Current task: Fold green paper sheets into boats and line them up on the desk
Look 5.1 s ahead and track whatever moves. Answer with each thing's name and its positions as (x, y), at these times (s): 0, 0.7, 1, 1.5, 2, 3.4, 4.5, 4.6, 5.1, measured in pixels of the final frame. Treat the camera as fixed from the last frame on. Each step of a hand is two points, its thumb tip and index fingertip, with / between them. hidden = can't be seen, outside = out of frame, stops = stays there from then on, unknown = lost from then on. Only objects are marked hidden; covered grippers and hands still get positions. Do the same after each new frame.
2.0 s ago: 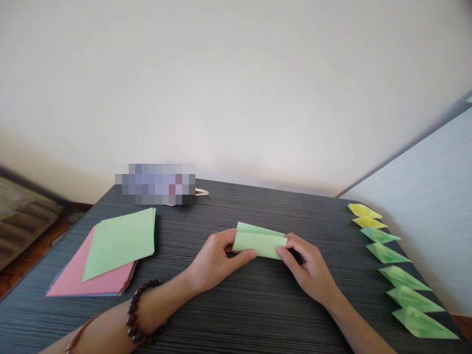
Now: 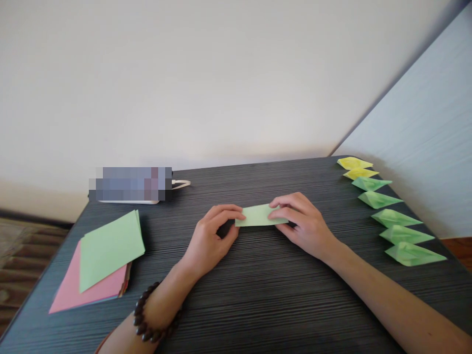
green origami paper sheet: (259, 215) (261, 229) (259, 233) (255, 234) stops
left hand: (238, 223)/(245, 219) (240, 228)/(243, 209) (239, 227)/(244, 218) (232, 224)/(245, 219) (234, 225)/(246, 220) (235, 224)/(245, 221) (240, 233)/(246, 221) (239, 233)/(247, 222) (238, 234)/(244, 224)
right hand: (275, 219)/(269, 221) (273, 225)/(268, 218) (279, 226)/(255, 225) (283, 232)/(248, 236) (279, 232)/(246, 238) stops

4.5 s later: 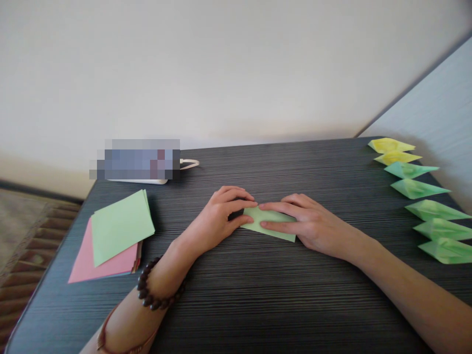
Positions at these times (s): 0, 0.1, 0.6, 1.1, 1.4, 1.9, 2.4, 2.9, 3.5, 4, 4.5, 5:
green origami paper sheet: (267, 222) (267, 222) (267, 221) (267, 221) (267, 221) (268, 219) (261, 226) (266, 231) (268, 231) (269, 232) (281, 227) (268, 230)
left hand: (253, 218)/(261, 206) (252, 218)/(261, 207) (251, 218)/(257, 208) (250, 218)/(256, 206) (250, 217)/(256, 206) (252, 219)/(254, 203) (254, 216)/(257, 213) (254, 218)/(260, 221) (252, 219)/(259, 219) (253, 221)/(262, 221) (240, 207)/(249, 206) (255, 217)/(262, 218)
right hand: (295, 221)/(260, 225) (296, 221)/(260, 226) (294, 223)/(262, 226) (297, 228)/(274, 225) (312, 235)/(289, 226) (292, 223)/(280, 214) (265, 216)/(266, 216) (271, 220)/(270, 226) (276, 221)/(277, 227) (277, 224)/(276, 227) (288, 221)/(287, 224) (281, 220)/(280, 224)

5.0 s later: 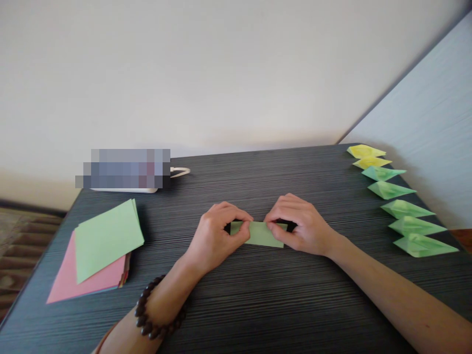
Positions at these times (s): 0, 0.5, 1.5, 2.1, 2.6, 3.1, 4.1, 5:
green origami paper sheet: (258, 234) (253, 217) (251, 226) (247, 225) stops
left hand: (245, 222)/(252, 223) (238, 210)/(241, 210) (242, 216)/(248, 217) (240, 214)/(245, 210) (241, 217)/(244, 212) (243, 225)/(249, 214) (243, 225)/(248, 211) (245, 220)/(249, 210)
right hand: (270, 224)/(270, 228) (269, 222)/(264, 211) (266, 215)/(268, 210) (262, 227)/(251, 214) (266, 221)/(252, 218) (267, 223)/(252, 215) (267, 227)/(250, 218) (269, 229)/(250, 220)

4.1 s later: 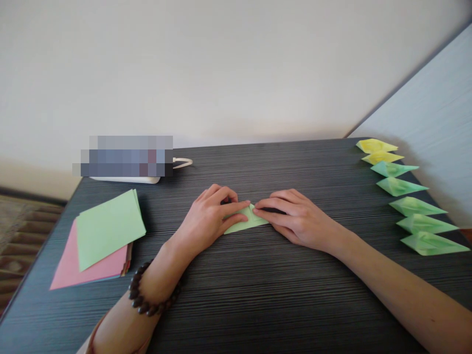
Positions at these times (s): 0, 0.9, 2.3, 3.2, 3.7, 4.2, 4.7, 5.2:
green origami paper sheet: (249, 218) (251, 217) (252, 215) (249, 236) (254, 234) (252, 242) (260, 238) (273, 222)
left hand: (246, 219)/(251, 204) (249, 214)/(253, 204) (252, 215)/(250, 204) (255, 221)/(257, 224) (249, 215)/(255, 218) (258, 220)/(260, 225) (251, 220)/(254, 225) (255, 226)/(266, 221)
right hand: (271, 221)/(253, 212) (273, 223)/(253, 214) (280, 218)/(269, 220) (267, 222)/(266, 226) (279, 222)/(277, 226) (271, 223)/(270, 227) (281, 215)/(275, 218) (281, 200)/(275, 196)

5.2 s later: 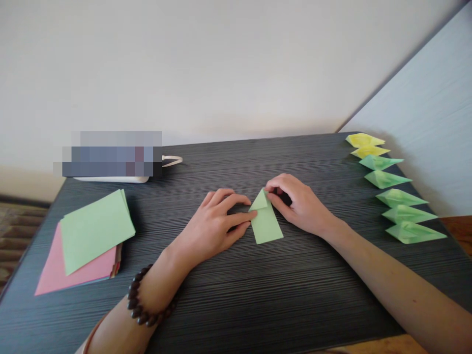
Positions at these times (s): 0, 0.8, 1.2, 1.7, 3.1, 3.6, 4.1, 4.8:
green origami paper sheet: (264, 218) (245, 194) (244, 196) (247, 196) stops
left hand: (246, 222)/(257, 217) (245, 211)/(247, 206) (242, 209)/(243, 212) (249, 217)/(257, 211) (246, 216)/(256, 210) (246, 216)/(255, 210) (251, 223)/(259, 213) (250, 222)/(257, 214)
right hand: (272, 196)/(266, 193) (265, 200)/(264, 203) (262, 206)/(261, 207) (264, 200)/(266, 200) (264, 199)/(266, 201) (265, 199)/(267, 201) (266, 198)/(268, 198) (268, 203)/(267, 196)

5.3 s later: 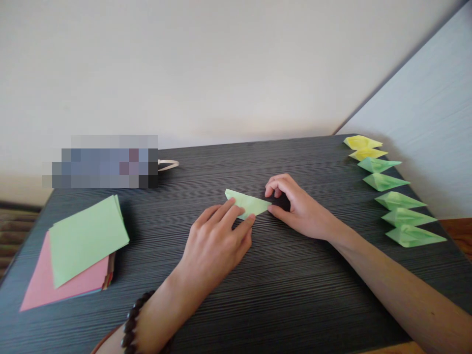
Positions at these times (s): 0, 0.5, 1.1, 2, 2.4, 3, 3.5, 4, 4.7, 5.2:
green origami paper sheet: (246, 204) (247, 204) (247, 204) (247, 204) (249, 206) (251, 211) (252, 220) stops
left hand: (248, 228)/(255, 220) (249, 228)/(256, 220) (247, 228)/(251, 226) (247, 228)/(250, 225) (251, 225)/(257, 219) (241, 214)/(244, 205) (241, 214)/(241, 214) (240, 223)/(245, 219) (237, 232)/(248, 217) (236, 232)/(247, 217)
right hand: (275, 206)/(268, 198) (275, 206)/(268, 197) (276, 207)/(269, 196) (272, 208)/(267, 194) (259, 211)/(254, 194) (261, 210)/(256, 206) (259, 211)/(255, 208) (265, 213)/(254, 214) (267, 217)/(261, 218) (263, 209)/(262, 208)

